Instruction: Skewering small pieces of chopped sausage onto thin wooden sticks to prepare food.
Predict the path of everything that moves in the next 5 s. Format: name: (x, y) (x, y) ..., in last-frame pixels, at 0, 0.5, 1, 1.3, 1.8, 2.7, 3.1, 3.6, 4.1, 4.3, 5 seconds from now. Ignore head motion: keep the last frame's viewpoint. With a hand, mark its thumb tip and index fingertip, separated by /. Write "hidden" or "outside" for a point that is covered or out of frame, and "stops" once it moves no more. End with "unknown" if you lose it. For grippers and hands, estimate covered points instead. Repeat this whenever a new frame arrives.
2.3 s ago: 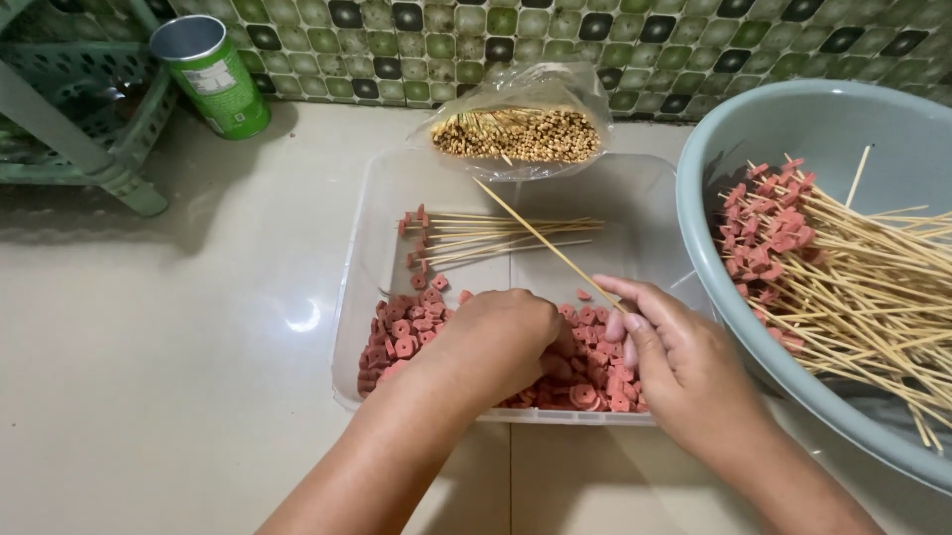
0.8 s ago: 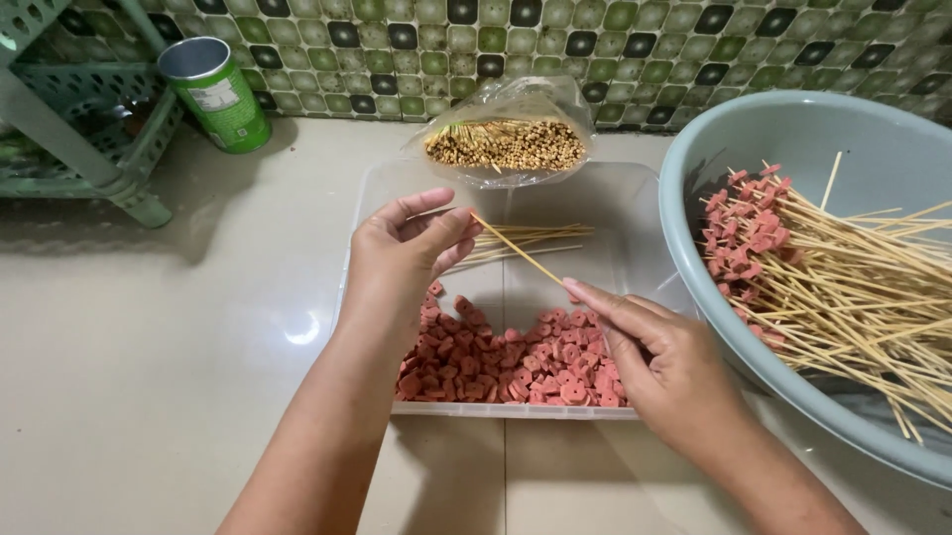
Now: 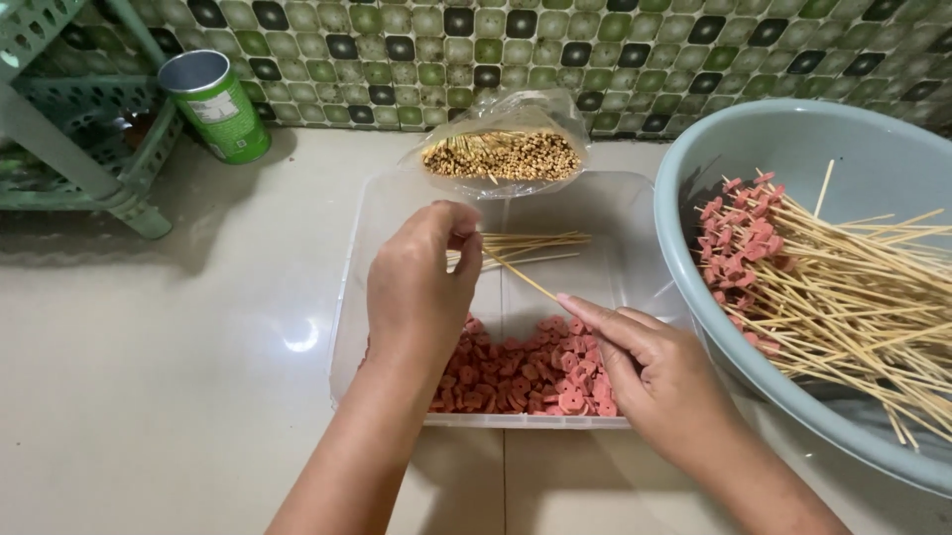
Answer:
thin wooden skewer: (535, 285) (530, 289) (498, 224) (510, 232) hidden hidden hidden hidden hidden hidden hidden
thin wooden skewer: hidden hidden hidden hidden hidden hidden (562, 219) (579, 246) (594, 269) (587, 270) (564, 281)
left hand: (468, 241)/(473, 227) (504, 289)/(502, 258) (413, 230)/(444, 238) (441, 250)/(445, 230) (455, 259)/(463, 248) (542, 156)/(536, 153) (669, 279)/(681, 319) (777, 327)/(800, 321) (560, 204)/(561, 209) (484, 227)/(529, 265) (496, 351)/(504, 360)
right hand: (607, 341)/(561, 300) (603, 344)/(559, 304) (595, 335)/(586, 278) (593, 337)/(585, 282) (596, 339)/(575, 301) (601, 347)/(572, 306) (606, 340)/(608, 330) (620, 334)/(591, 295) (621, 329)/(592, 298) (620, 330)/(589, 304) (608, 333)/(574, 311)

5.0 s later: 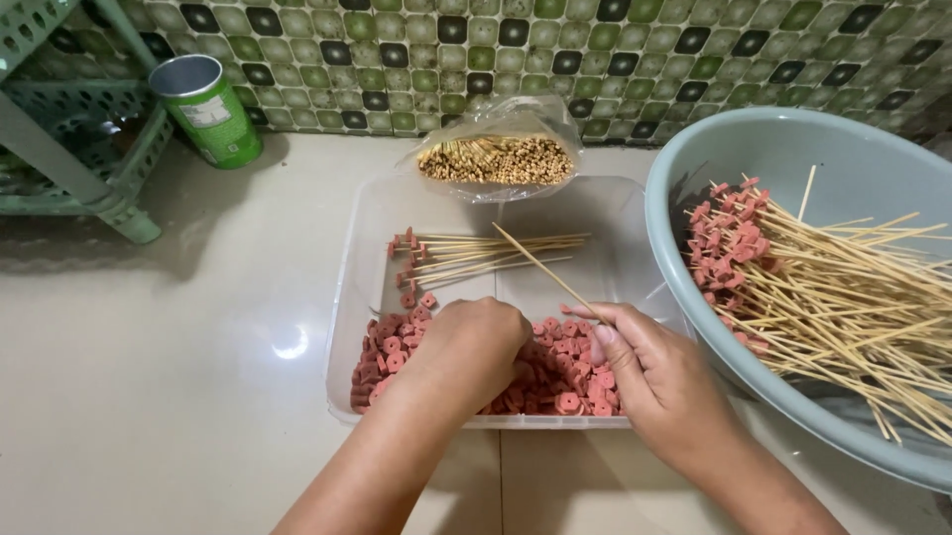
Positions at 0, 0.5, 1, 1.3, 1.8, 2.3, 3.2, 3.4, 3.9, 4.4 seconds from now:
thin wooden skewer: (561, 282) (545, 284) (539, 284) (540, 286) (536, 288) (535, 295) (529, 232) (539, 222) hidden hidden
pink sausage slice: hidden (493, 254) (472, 235) (473, 234) hidden hidden hidden hidden hidden hidden
left hand: (492, 353)/(501, 362) (502, 257)/(509, 252) (469, 235)/(477, 236) (470, 237)/(474, 237) (483, 253)/(485, 238) (499, 256)/(474, 228) (418, 247)/(448, 250) (442, 247)/(451, 257) (444, 250)/(444, 244) (481, 234)/(451, 245)
right hand: (605, 333)/(571, 312) (604, 353)/(572, 288) (618, 356)/(564, 292) (618, 358)/(561, 296) (612, 357)/(558, 297) (595, 351)/(556, 299) (592, 346)/(564, 309) (592, 349)/(560, 316) stops

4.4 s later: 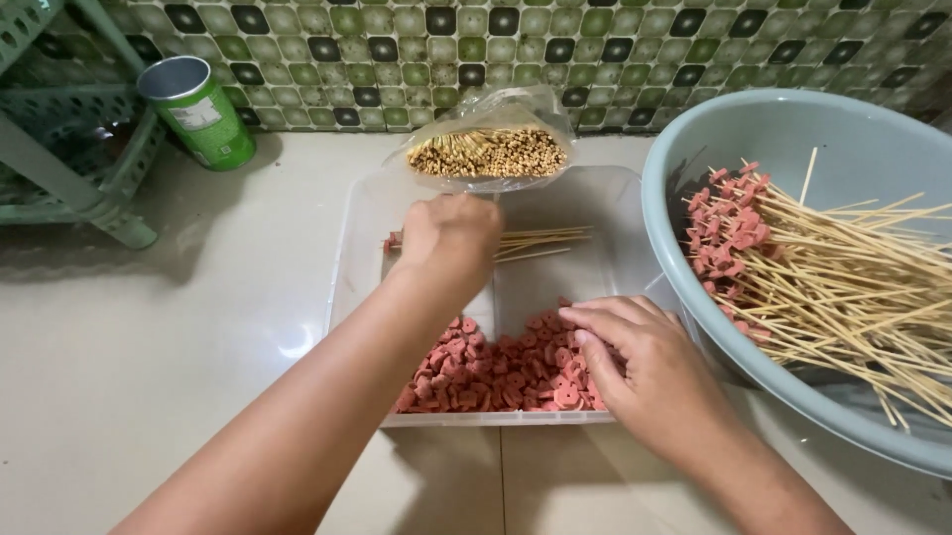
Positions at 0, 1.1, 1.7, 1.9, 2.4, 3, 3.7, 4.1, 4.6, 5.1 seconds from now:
thin wooden skewer: hidden hidden hidden hidden (565, 212) (626, 302) (563, 297) (580, 281) (555, 278) (542, 283)
left hand: (476, 229)/(447, 240) (454, 159)/(467, 199) (460, 156)/(469, 156) (498, 142)/(497, 134) (682, 308)/(696, 302) (769, 448)/(785, 456) (699, 389)/(690, 421) (555, 285)/(550, 309) (498, 365)/(510, 350) (481, 352)/(491, 364)
right hand: (588, 340)/(562, 315) (582, 341)/(561, 318) (580, 341)/(561, 328) (586, 342)/(550, 314) (594, 335)/(587, 333) (573, 334)/(612, 240) (627, 346)/(592, 296) (599, 326)/(579, 302) (611, 337)/(573, 300) (585, 323)/(563, 310)

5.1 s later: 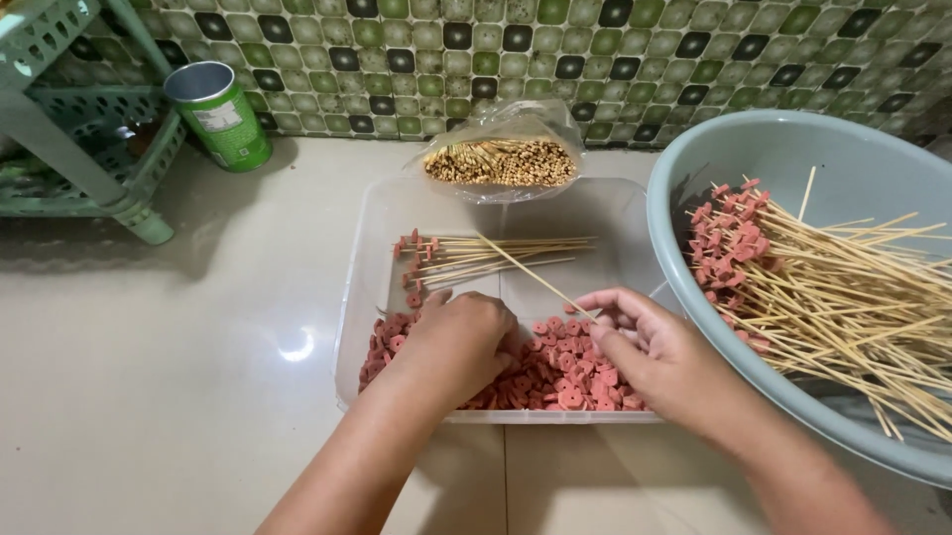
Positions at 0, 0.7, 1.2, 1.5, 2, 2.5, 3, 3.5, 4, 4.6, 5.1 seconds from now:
thin wooden skewer: (550, 288) (540, 303) (532, 307) (533, 302) (529, 303) (531, 307) (533, 304) (529, 304) (477, 286) (502, 258) hidden
left hand: (489, 354)/(499, 366) (485, 343)/(519, 344) (465, 273)/(476, 258) (454, 258)/(461, 247) (461, 266)/(463, 252) (463, 270)/(461, 252) (473, 276)/(467, 262) (476, 283)/(470, 264) (463, 290)/(465, 288) (424, 264)/(439, 264) (441, 268)/(455, 265)
right hand: (592, 328)/(571, 315) (591, 337)/(573, 331) (598, 352)/(554, 310) (601, 349)/(552, 303) (610, 355)/(552, 309) (599, 355)/(551, 313) (599, 352)/(554, 311) (605, 354)/(554, 312) (588, 346)/(561, 298) (581, 351)/(571, 295) (579, 349)/(569, 291)

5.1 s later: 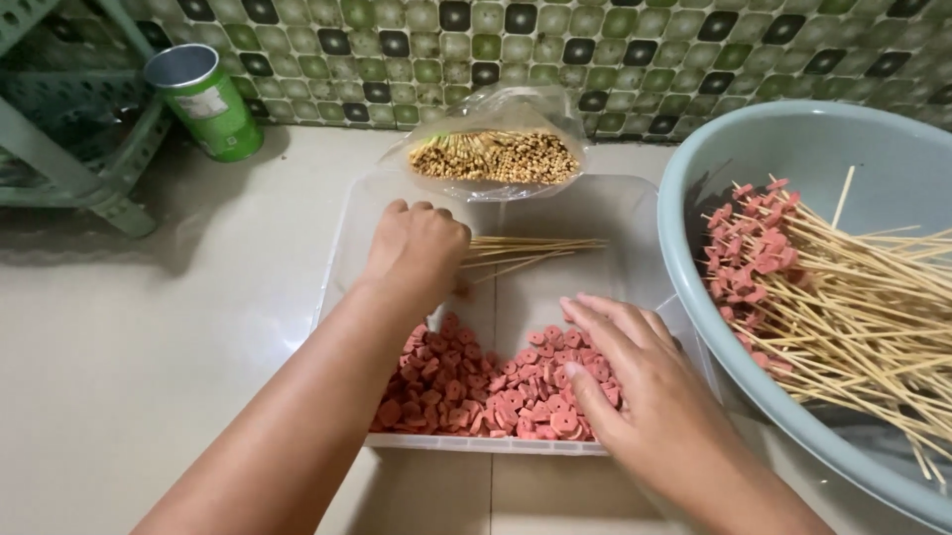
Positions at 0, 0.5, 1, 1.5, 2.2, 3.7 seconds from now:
left hand: (431, 269)/(447, 266) (484, 272)/(455, 267) (517, 152)/(517, 139) (480, 198)/(481, 176) (492, 165)/(497, 168) (669, 378)/(598, 406)
right hand: (570, 369)/(563, 302) (573, 368)/(560, 317) (572, 372)/(562, 344) (576, 373)/(555, 335) (575, 373)/(556, 336) (617, 386)/(592, 298)

